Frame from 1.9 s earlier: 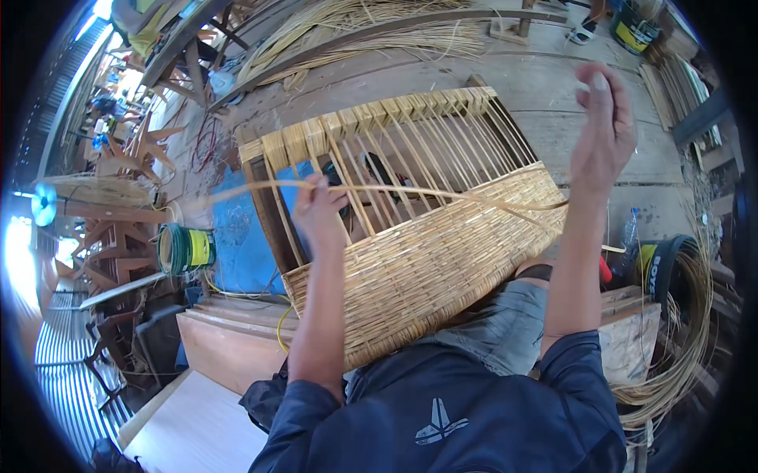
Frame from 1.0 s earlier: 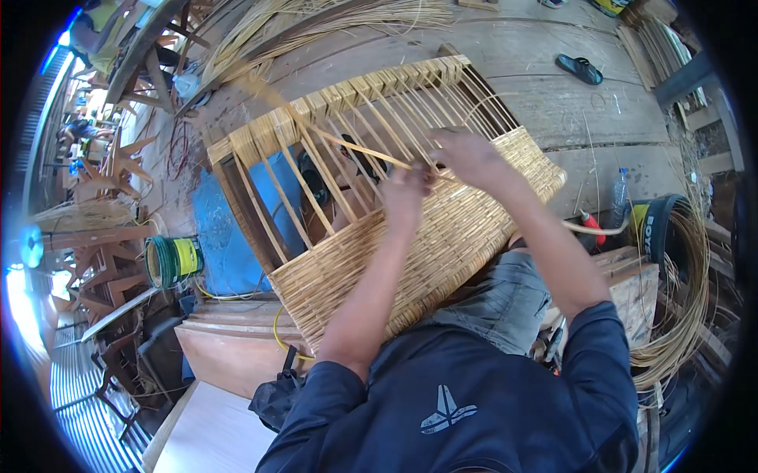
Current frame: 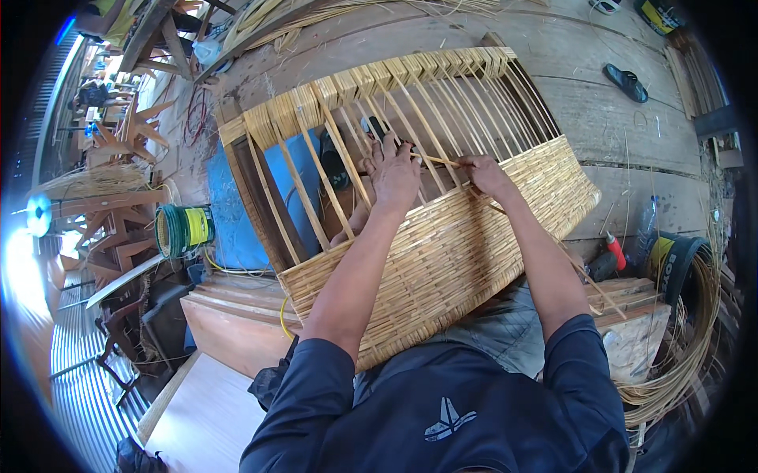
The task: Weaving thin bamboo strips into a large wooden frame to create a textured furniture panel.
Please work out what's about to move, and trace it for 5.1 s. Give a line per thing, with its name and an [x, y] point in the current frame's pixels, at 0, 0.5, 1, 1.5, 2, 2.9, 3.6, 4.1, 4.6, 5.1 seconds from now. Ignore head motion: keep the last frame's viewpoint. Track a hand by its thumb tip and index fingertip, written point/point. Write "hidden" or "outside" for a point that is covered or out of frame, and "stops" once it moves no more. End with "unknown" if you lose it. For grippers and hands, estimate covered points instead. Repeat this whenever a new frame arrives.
long tan bamboo strip: [448, 162] [462, 144] [557, 359] [535, 354] [525, 356] [546, 331] [554, 349] [518, 351] [500, 347] [495, 344]
small dark knife: hidden hidden hidden hidden hidden hidden hidden [484, 376] [498, 393] [463, 376]
left hand: [416, 164]/[406, 152] [462, 155]/[471, 145] [535, 319]/[512, 323] [505, 353]/[510, 355] [501, 370]/[515, 363] [525, 341]/[532, 337] [503, 376]/[501, 370] [462, 382]/[455, 388] [438, 376]/[432, 385] [441, 377]/[443, 371]
right hand: [465, 168]/[459, 163] [478, 170]/[465, 169] [643, 352]/[644, 344] [569, 352]/[579, 347] [529, 389]/[548, 378] [624, 374]/[640, 366] [524, 375]/[530, 359] [481, 386]/[485, 366] [490, 384]/[491, 357] [455, 387]/[457, 365]

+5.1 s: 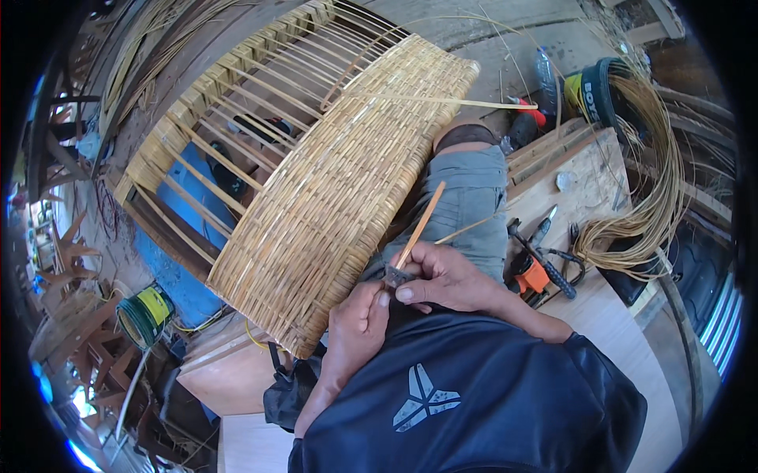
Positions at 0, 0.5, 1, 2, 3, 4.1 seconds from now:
long tan bamboo strip: [418, 231] [414, 252] [428, 213] [418, 226] [452, 239] [280, 129]
small dark knife: [400, 279] [470, 278] [450, 271] [426, 291] hidden hidden
left hand: [383, 295]/[383, 289] [364, 328]/[363, 324] [384, 288]/[386, 283] [376, 307]/[375, 301] [406, 261]/[407, 253] [259, 139]/[255, 140]
right hand: [398, 295]/[388, 272] [440, 233]/[434, 223] [413, 265]/[402, 234] [401, 284]/[388, 264] [491, 223]/[478, 201] [298, 112]/[292, 106]

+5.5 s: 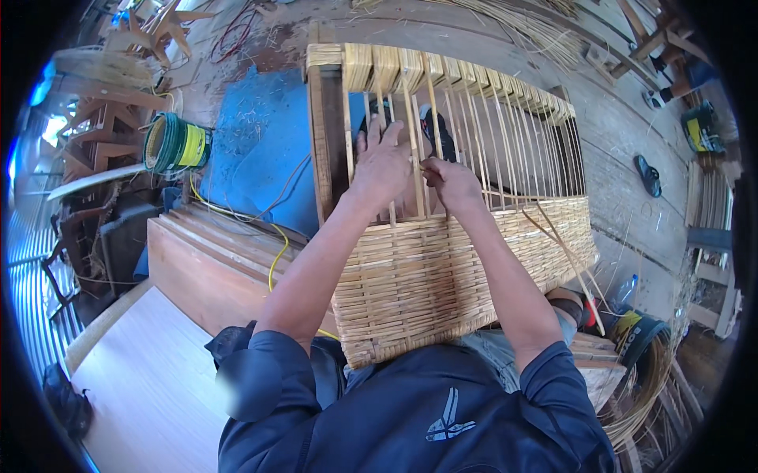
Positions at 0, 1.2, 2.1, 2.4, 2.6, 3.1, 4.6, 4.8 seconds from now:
long tan bamboo strip: [486, 193] [352, 179] [466, 177] [482, 178] [487, 177] [460, 174] [399, 158] [398, 185]
left hand: [402, 162]/[403, 148] [134, 208]/[132, 209] [306, 176]/[295, 158] [313, 186]/[295, 197] [318, 186]/[298, 199] [309, 188]/[286, 200] [212, 141]/[200, 159] [196, 192]/[187, 208]
right hand: [428, 174]/[428, 167] [524, 182]/[533, 160] [540, 194]/[538, 189] [581, 169]/[582, 159] [612, 153]/[611, 150] [607, 197]/[612, 180] [513, 210]/[509, 198] [497, 221]/[501, 206]

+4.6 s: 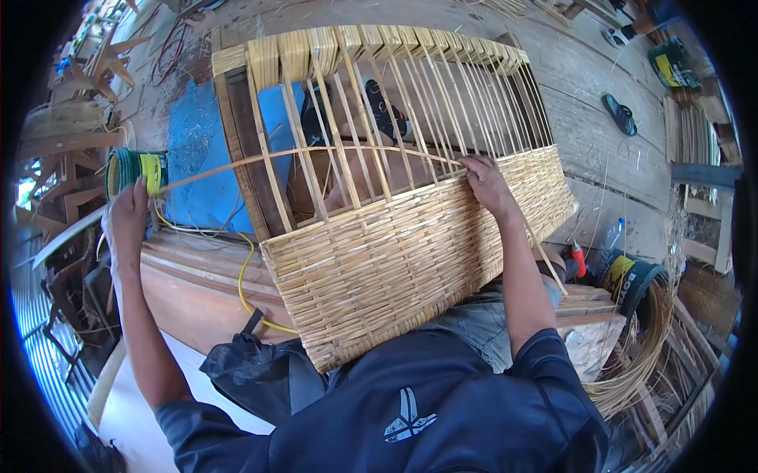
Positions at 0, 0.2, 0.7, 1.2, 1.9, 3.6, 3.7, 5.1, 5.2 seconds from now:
long tan bamboo strip: [320, 148] [325, 176] [365, 173] [359, 191] [328, 211] [346, 207] [350, 204] hidden hidden
pale yellow bamboo strip: [542, 254] [542, 254] [542, 254] [542, 254] [542, 254] [542, 254] [542, 254] [487, 98] [507, 102]
left hand: [138, 184]/[135, 203] [138, 237]/[137, 252] [250, 210]/[231, 232] [251, 226]/[239, 249] [263, 237]/[242, 254] [431, 202]/[428, 178] [432, 201]/[428, 177] [433, 112]/[431, 104] [444, 114]/[444, 104]
right hand: [468, 172]/[461, 160] [450, 188]/[454, 170] [443, 192]/[456, 167] [449, 194]/[460, 169] [377, 217]/[382, 191] [436, 194]/[439, 170] [436, 196]/[440, 171] [467, 150]/[464, 142] [481, 141]/[479, 134]

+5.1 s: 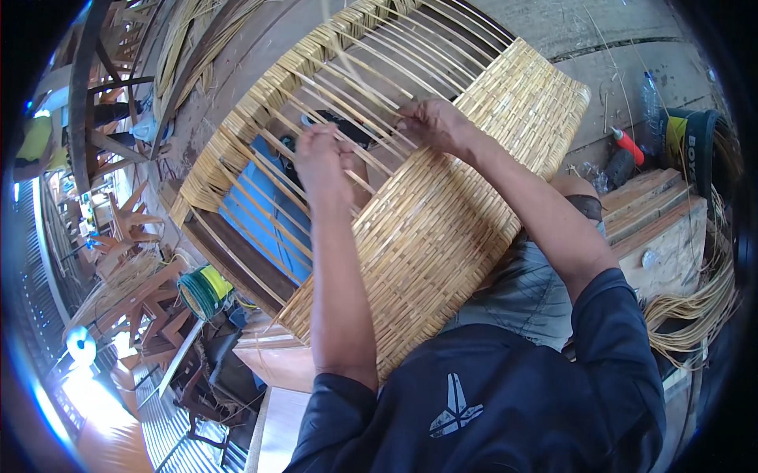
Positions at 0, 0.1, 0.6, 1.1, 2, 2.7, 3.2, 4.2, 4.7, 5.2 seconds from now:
pale yellow bamboo strip: [361, 83] [380, 69] [499, 131] [497, 136] [462, 128] [408, 145] [384, 157] [314, 197] [314, 239] [320, 229]
left hand: [336, 131]/[333, 124] [343, 128]/[339, 117] [490, 131]/[465, 99] [370, 134]/[372, 129] [338, 172]/[330, 163] [304, 210]/[300, 199] [292, 225]/[290, 220] [264, 279]/[259, 279] [233, 346]/[230, 345] [238, 317]/[216, 308]
right hand: [404, 132]/[399, 124] [411, 114]/[407, 106] outside [420, 133]/[417, 129] [369, 160]/[371, 156] [332, 193]/[333, 189] [321, 199]/[310, 191] [424, 61]/[433, 40] [434, 123]/[433, 112] [429, 152]/[426, 132]

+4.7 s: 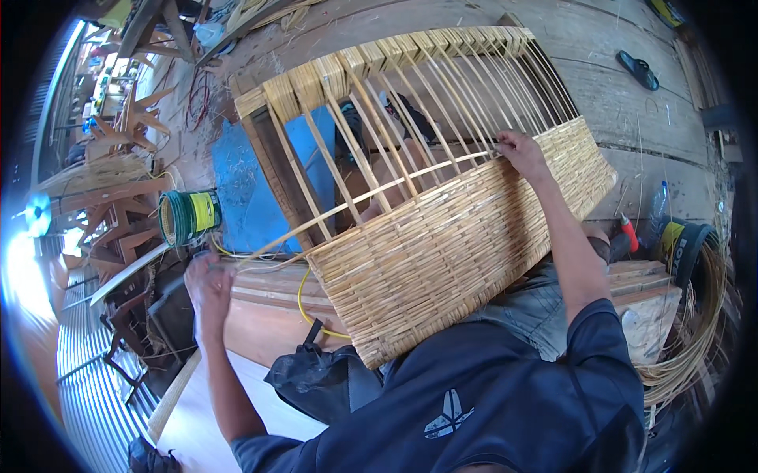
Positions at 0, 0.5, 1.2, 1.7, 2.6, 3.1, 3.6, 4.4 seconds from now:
pale yellow bamboo strip: [367, 195] [385, 185] [391, 200] [381, 205] [331, 235] [306, 251] [325, 229] [324, 248]
left hand: [224, 274]/[220, 272] [261, 237]/[237, 218] [292, 232]/[287, 251] [306, 226]/[301, 222] [298, 235]/[287, 226] [282, 271]/[274, 266] [307, 259]/[318, 243] [307, 284]/[287, 276]
right hand: [500, 146]/[500, 138] [492, 166]/[493, 150] [493, 172]/[493, 155] [463, 185]/[468, 161] [376, 229]/[372, 198] [360, 243]/[349, 225] [364, 237]/[357, 218] [368, 242]/[357, 222]

